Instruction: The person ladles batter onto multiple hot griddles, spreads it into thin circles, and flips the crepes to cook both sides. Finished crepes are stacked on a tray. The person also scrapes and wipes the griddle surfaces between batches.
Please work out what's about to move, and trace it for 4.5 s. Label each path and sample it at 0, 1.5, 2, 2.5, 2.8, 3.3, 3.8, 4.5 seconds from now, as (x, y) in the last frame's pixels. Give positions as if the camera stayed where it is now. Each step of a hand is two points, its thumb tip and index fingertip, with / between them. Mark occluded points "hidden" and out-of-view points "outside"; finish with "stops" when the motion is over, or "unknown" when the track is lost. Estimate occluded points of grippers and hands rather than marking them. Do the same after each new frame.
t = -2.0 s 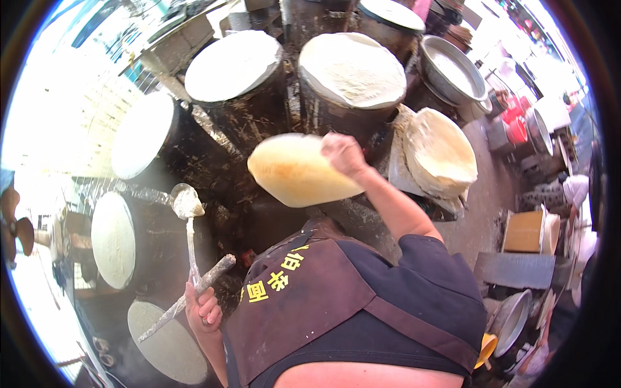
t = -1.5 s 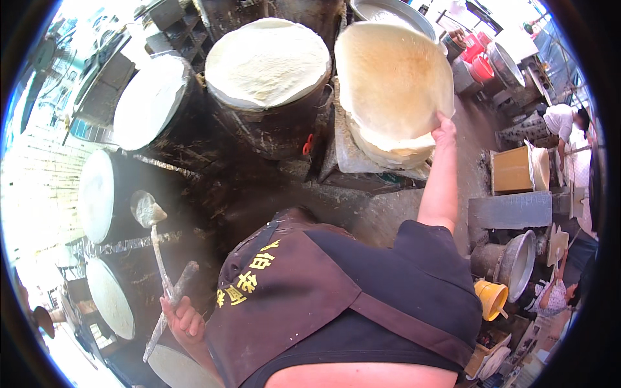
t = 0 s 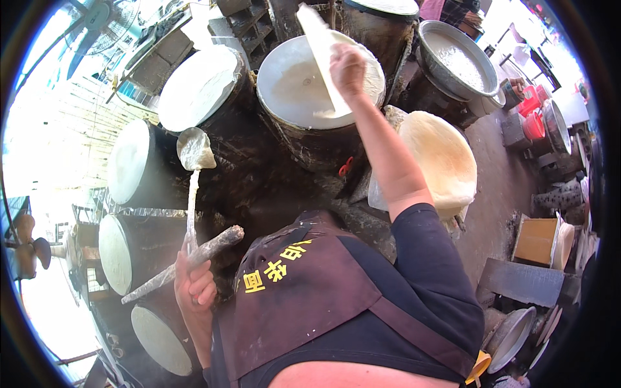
long-handled metal ladle: (193, 192) (191, 184) (131, 208) (112, 147) (129, 143) (86, 156) (89, 207) (76, 241)
flat wooden spreader stick: (184, 265) (174, 244) (135, 212) (150, 143) (156, 137) (154, 142) (147, 146) (144, 134)
large round crepe: (325, 58) (431, 158) stops
left hand: (175, 256)/(188, 239) (179, 232)/(189, 217) (129, 246)/(136, 231) (122, 173)/(131, 175) (129, 170)/(132, 169) (94, 173)/(96, 167) (98, 244)/(102, 231) (96, 281)/(98, 266)
right hand: (337, 54)/(332, 48) (331, 131)/(330, 123) (162, 223)/(143, 210) (177, 159)/(167, 147) (184, 155)/(178, 143) (179, 164)/(171, 150) (162, 162)/(156, 152) (155, 148)/(148, 139)

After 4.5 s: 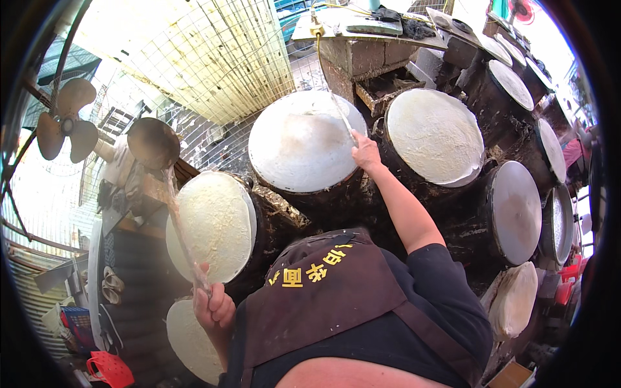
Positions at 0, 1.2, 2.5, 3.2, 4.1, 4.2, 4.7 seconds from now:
long-handled metal ladle: (175, 199) (191, 211) (194, 211) (203, 216) (189, 221) (182, 225) (210, 230)
flat wooden spreader stick: (345, 121) (314, 128) (322, 126) (311, 155) (266, 178) (273, 180) (351, 185)
left hand: (194, 289)/(203, 263) (227, 304)/(232, 274) (236, 314)/(241, 280) (253, 318)/(257, 284) (215, 319)/(222, 285) (208, 325)/(215, 291) (211, 319)/(225, 289)
right hand: (351, 149)/(346, 131) (347, 143)/(333, 134) (351, 127)/(336, 124) (360, 127)/(351, 133) (297, 209)/(290, 197) (297, 209)/(291, 197) (361, 206)/(355, 193)

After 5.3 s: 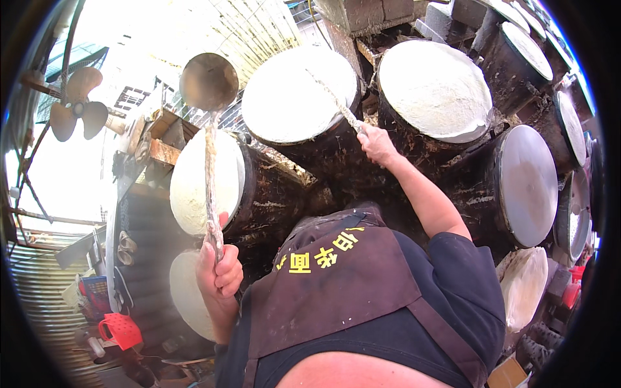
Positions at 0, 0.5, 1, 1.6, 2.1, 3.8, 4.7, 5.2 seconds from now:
long-handled metal ladle: (211, 150) (216, 136) (219, 130) (220, 123) (230, 121) (237, 153) (227, 183) (247, 144)
flat wooden spreader stick: (340, 105) (342, 101) (333, 95) (354, 86) (339, 83) (311, 104) (331, 119) (334, 126)
left hand: (202, 243)/(220, 215) (204, 233)/(220, 207) (203, 222)/(226, 198) (207, 212)/(230, 190) (213, 215)/(232, 191) (230, 247)/(246, 221) (219, 242)/(235, 222) (244, 173)/(253, 166)
right hand: (358, 137)/(356, 125) (363, 127)/(362, 114) (364, 120)/(360, 106) (370, 121)/(369, 101) (349, 102)/(346, 88) (337, 118)/(325, 105) (370, 141)/(354, 126) (351, 156)/(346, 136)

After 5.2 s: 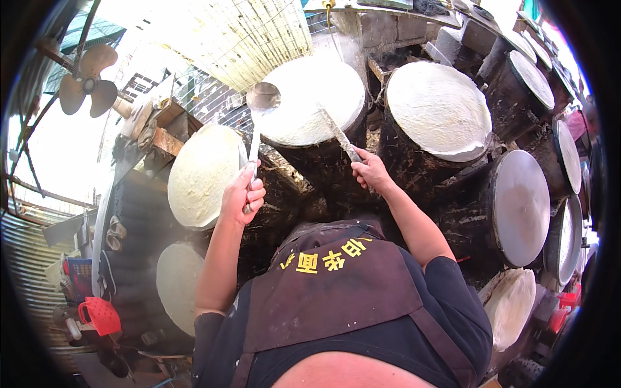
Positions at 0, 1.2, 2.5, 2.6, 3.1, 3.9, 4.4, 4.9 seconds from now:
long-handled metal ladle: (255, 141) (280, 157) (258, 277) (254, 282) (230, 325) (225, 335) (225, 330) (225, 323)
flat wooden spreader stick: (340, 136) (346, 157) (230, 232) (233, 211) (243, 224) (225, 209) (253, 204) (247, 222)
left hand: (249, 168)/(258, 163) (268, 178)/(278, 173) (272, 319)/(270, 302) (269, 324)/(267, 307) (253, 361)/(247, 347) (251, 373)/(245, 359) (249, 368)/(244, 354) (246, 364)/(244, 347)
right hand: (353, 166)/(350, 146) (361, 204)/(364, 182) (299, 245)/(276, 231) (296, 230)/(275, 214) (296, 237)/(278, 227) (264, 222)/(249, 211) (295, 225)/(282, 209) (293, 239)/(278, 225)

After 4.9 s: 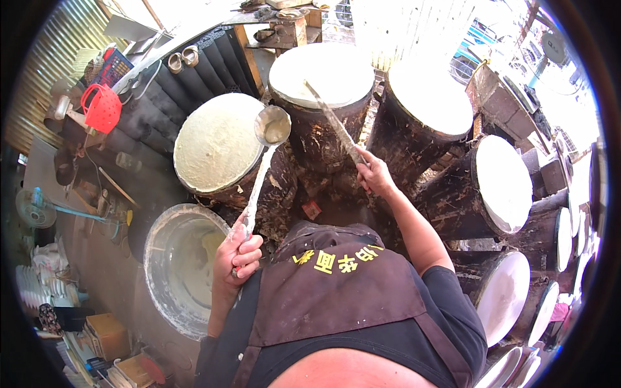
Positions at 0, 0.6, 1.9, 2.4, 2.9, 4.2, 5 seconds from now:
long-handled metal ladle: (262, 172) (257, 173) (267, 174) (271, 166) (271, 168) (254, 186) (192, 268)
flat wooden spreader stick: (337, 124) (324, 119) (330, 125) (388, 143) (376, 109) (321, 120) (283, 199)
left hand: (238, 226)/(250, 209) (236, 231)/(246, 212) (243, 229)/(255, 212) (246, 224)/(259, 208) (243, 231)/(260, 216) (246, 248)/(256, 235) (204, 293)/(196, 284)
right hand: (359, 166)/(356, 148) (348, 157)/(344, 139) (356, 164)/(350, 145) (391, 191)/(392, 175) (378, 133)/(379, 118) (366, 154)/(347, 141) (319, 250)/(314, 231)

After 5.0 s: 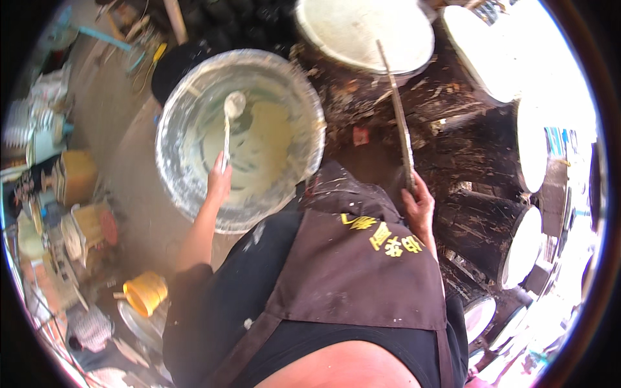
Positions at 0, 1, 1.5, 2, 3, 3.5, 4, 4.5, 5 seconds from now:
long-handled metal ladle: (228, 131) (274, 160) (275, 162) (277, 171) (286, 182) (172, 174) (255, 177) (395, 142) (504, 251)
flat wooden spreader stick: (401, 121) (328, 141) (327, 135) (312, 124) (331, 172) (372, 143) (353, 160) (408, 182) (474, 266)
left hand: (229, 167)/(222, 152) (261, 195)/(260, 175) (267, 198)/(265, 179) (268, 211)/(267, 193) (275, 209)/(276, 206) (201, 262)/(194, 236) (249, 240)/(246, 210) (326, 189)/(345, 164) (486, 242)/(491, 239)
right hand: (404, 192)/(411, 171) (365, 189)/(359, 164) (363, 179)/(355, 155) (341, 148)/(335, 134) (366, 184)/(344, 170) (422, 237)/(415, 201) (386, 223)/(384, 192) (405, 242)/(414, 224) (430, 298)/(445, 294)

